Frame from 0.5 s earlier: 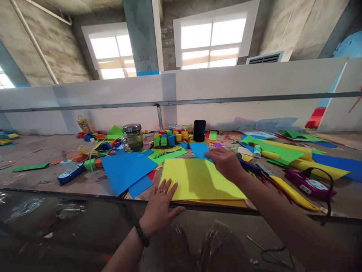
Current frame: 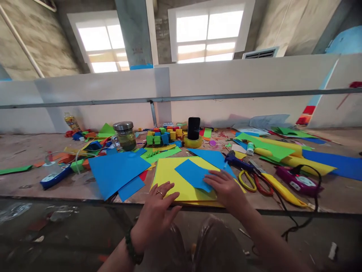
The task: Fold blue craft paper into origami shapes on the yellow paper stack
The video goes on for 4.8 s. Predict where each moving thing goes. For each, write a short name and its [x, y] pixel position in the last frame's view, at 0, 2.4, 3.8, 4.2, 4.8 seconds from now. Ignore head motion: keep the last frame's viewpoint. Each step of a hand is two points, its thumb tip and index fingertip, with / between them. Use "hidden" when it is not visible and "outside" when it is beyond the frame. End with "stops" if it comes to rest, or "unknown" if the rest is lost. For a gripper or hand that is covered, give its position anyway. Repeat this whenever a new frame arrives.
blue craft paper sheet: [193, 174] hidden [187, 155] stops
glass mug of tea: [126, 139] outside outside outside outside
silver metal mug lid: [123, 126] outside outside outside hidden

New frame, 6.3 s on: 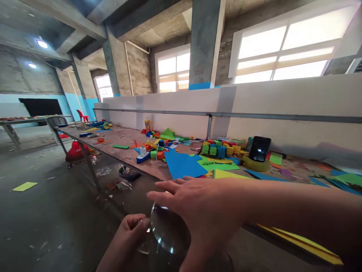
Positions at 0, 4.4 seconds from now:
glass mug of tea: [167, 253] [160, 198]
silver metal mug lid: [171, 227] [173, 160]
left hand: [152, 220]/[145, 242] [144, 175]/[131, 192]
right hand: outside/[145, 204] [171, 174]/[168, 142]

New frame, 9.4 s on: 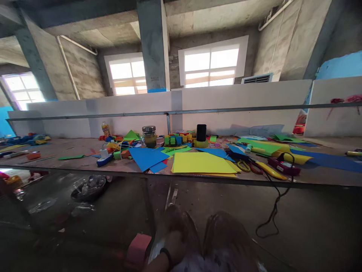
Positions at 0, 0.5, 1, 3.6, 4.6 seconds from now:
blue craft paper sheet: [215, 153] [215, 153] [215, 153] [207, 148] [203, 153]
right hand: [230, 255]/[223, 246] [229, 258]/[221, 248] [227, 260]/[223, 246] [210, 150]/[214, 152] [210, 148]/[211, 146]

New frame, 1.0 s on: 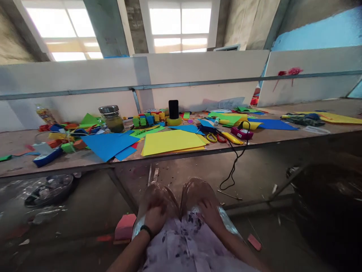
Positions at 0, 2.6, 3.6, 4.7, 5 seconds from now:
blue craft paper sheet: [187, 129] [180, 124] [173, 130] [174, 121] [176, 141]
left hand: [166, 209]/[167, 206] [179, 162]/[187, 162] [169, 135]/[169, 132] [159, 126]/[150, 118] [156, 144]/[155, 136]
right hand: [200, 211]/[198, 203] [183, 126]/[187, 127] [181, 122]/[183, 120] [195, 125]/[187, 123] [199, 137]/[193, 140]

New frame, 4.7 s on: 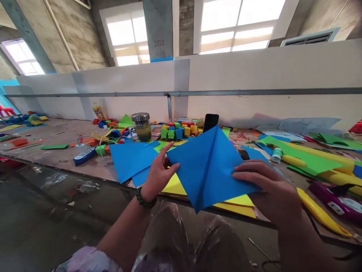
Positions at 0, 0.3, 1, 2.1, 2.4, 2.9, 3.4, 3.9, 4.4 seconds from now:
blue craft paper sheet: [208, 169] [204, 184] [207, 176] [205, 164] [206, 163] [205, 166] [205, 168] [203, 169] [203, 171]
left hand: [184, 164]/[175, 145] [176, 177]/[178, 163] [188, 177]/[189, 181] [202, 158]/[197, 149] [205, 154]/[199, 157] [205, 155]/[199, 159] [204, 155]/[191, 158] [204, 153]/[203, 152] [204, 151]/[202, 152]
right hand: [244, 181]/[230, 177] [243, 187]/[230, 187] [230, 193]/[228, 191] unknown

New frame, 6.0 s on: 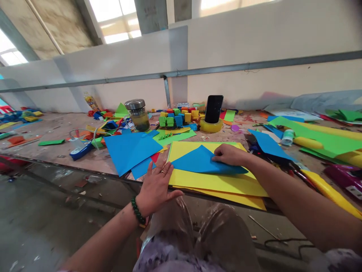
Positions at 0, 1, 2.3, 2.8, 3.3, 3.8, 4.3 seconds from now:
left hand: [185, 192]/[173, 165] [211, 201]/[203, 169] [214, 199]/[203, 168] [186, 195]/[176, 170] [211, 199]/[201, 169] [207, 198]/[200, 169] [198, 197]/[193, 169]

